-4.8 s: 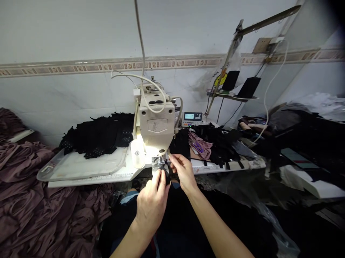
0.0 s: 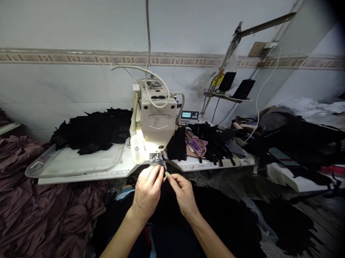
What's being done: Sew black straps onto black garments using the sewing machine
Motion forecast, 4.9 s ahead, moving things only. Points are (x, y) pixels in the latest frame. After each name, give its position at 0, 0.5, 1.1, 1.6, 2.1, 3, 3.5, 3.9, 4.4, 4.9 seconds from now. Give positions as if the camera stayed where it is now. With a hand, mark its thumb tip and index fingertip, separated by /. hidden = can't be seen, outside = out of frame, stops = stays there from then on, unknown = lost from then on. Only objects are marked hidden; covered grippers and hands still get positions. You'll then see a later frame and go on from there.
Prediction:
black garment: (163, 197) (164, 195) (159, 192) (163, 202) (165, 207) (166, 198) (166, 197) (159, 196) (153, 191) (167, 212)
black strap: (165, 172) (164, 167) (163, 171) (169, 176) (168, 174) (162, 162) (162, 161) (169, 168) (170, 172) (168, 189)
left hand: (158, 178)/(166, 167) (160, 174)/(164, 165) (154, 177)/(153, 180) (161, 186)/(160, 186) (166, 187)/(168, 188) (161, 186)/(165, 173) (164, 176)/(162, 164) (145, 192)/(145, 193) (130, 187)/(131, 186) (155, 209)/(166, 198)
right hand: (168, 175)/(163, 180) (168, 168)/(165, 177) (170, 176)/(166, 182) (168, 181)/(171, 172) (166, 166)/(168, 167) (162, 154)/(161, 154) (160, 148)/(159, 148) (171, 168)/(168, 176) (167, 179)/(175, 186) (170, 187)/(170, 193)

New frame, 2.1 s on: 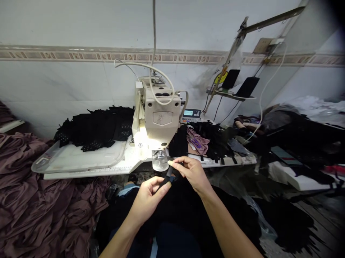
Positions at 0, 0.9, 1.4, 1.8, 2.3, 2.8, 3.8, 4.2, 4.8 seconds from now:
black garment: (168, 202) (168, 193) (169, 193) (162, 191) (155, 187) (170, 207) (167, 203) (167, 196) (169, 196)
black strap: (171, 171) (165, 158) (164, 158) (171, 164) (172, 168) (171, 185) (165, 175) (163, 163) (169, 162)
left hand: (169, 183)/(170, 184) (164, 181)/(168, 169) (167, 173)/(165, 161) (148, 188)/(148, 188) (133, 182)/(134, 181) (157, 204)/(168, 194) (161, 190)/(168, 183) (164, 181)/(169, 169) (171, 181)/(171, 166)
right hand: (169, 163)/(171, 164) (165, 151)/(164, 151) (163, 145)/(162, 145) (173, 165)/(170, 172) (170, 176)/(178, 182) (172, 183)/(172, 188) (168, 170)/(170, 176) (165, 164)/(162, 164) (174, 167)/(169, 161)

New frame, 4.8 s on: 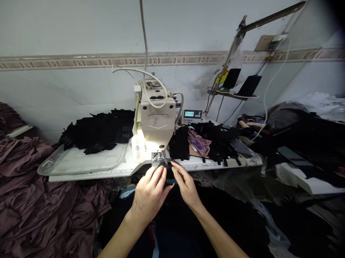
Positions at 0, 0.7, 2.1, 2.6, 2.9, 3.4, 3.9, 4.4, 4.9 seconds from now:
black garment: (168, 199) (163, 193) (172, 215) (187, 225) (182, 216) (168, 217) (168, 204) (168, 193) (171, 196)
black strap: (168, 165) (171, 171) hidden hidden hidden hidden hidden hidden hidden
left hand: (170, 184)/(169, 169) (162, 181)/(164, 169) (174, 237)/(178, 236) (200, 219)/(196, 203) (181, 210)/(184, 205) (165, 207)/(166, 211) (167, 187)/(167, 195) (162, 182)/(170, 171) (166, 183)/(170, 171)
right hand: (174, 170)/(168, 163) (170, 178)/(161, 174) (181, 213)/(188, 218) (188, 193)/(188, 189) (186, 191)/(180, 196) (163, 204)/(163, 200) (160, 179)/(163, 183) (162, 161)/(161, 163) (171, 170)/(164, 163)

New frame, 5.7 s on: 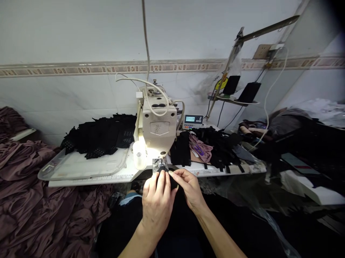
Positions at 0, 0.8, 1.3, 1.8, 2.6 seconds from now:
black garment: (174, 201) (162, 197) (163, 194) (183, 214) (166, 201)
left hand: (173, 185)/(170, 173) (156, 192)/(153, 183) (172, 212)/(175, 216) (186, 228)/(188, 228) (156, 185)/(163, 179)
right hand: (172, 173)/(173, 174) (175, 198)/(182, 201) (177, 189)/(174, 188) (194, 205)/(193, 193) (168, 171)/(170, 174)

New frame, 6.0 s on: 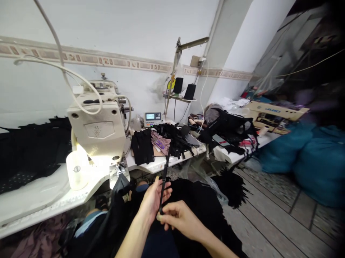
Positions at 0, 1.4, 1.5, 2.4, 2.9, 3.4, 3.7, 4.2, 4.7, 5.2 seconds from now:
black garment: (118, 211) (118, 211) (118, 211) (118, 211) (122, 210) (123, 215) (125, 214) (128, 212) (125, 213) (120, 212)
black strap: (164, 183) (141, 227) (138, 232) (164, 200) (137, 240) (122, 186) (122, 180) (126, 182) (125, 183) (122, 190)
right hand: (156, 214)/(162, 223) (155, 198)/(151, 196) (144, 251)/(138, 234) (172, 212)/(167, 202) (127, 257)/(141, 250) (117, 181)/(123, 184) (123, 177)/(128, 178) (128, 188)/(128, 197) (136, 186)/(138, 189) (116, 207)/(129, 204)

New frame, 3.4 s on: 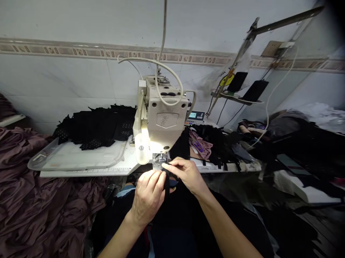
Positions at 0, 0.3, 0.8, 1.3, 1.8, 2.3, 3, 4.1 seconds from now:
black garment: (164, 197) (165, 197) (167, 197) (163, 196) (159, 193) (168, 204) (169, 199) (142, 202)
black strap: (167, 172) (165, 167) (168, 170) (165, 170) (164, 175) (169, 178) (167, 162) (173, 181)
left hand: (165, 184)/(167, 172) (162, 183)/(172, 172) (163, 179)/(170, 167) (156, 180)/(157, 168) (158, 172)/(156, 180) (167, 189)/(169, 189) (170, 181)/(169, 167) (120, 195)/(118, 193)
right hand: (164, 167)/(166, 171) (166, 165)/(168, 167) (171, 176)/(168, 184) (176, 177)/(175, 180) (158, 188)/(167, 190) (171, 169)/(171, 169) (165, 150)/(164, 148) (169, 197)/(168, 187)

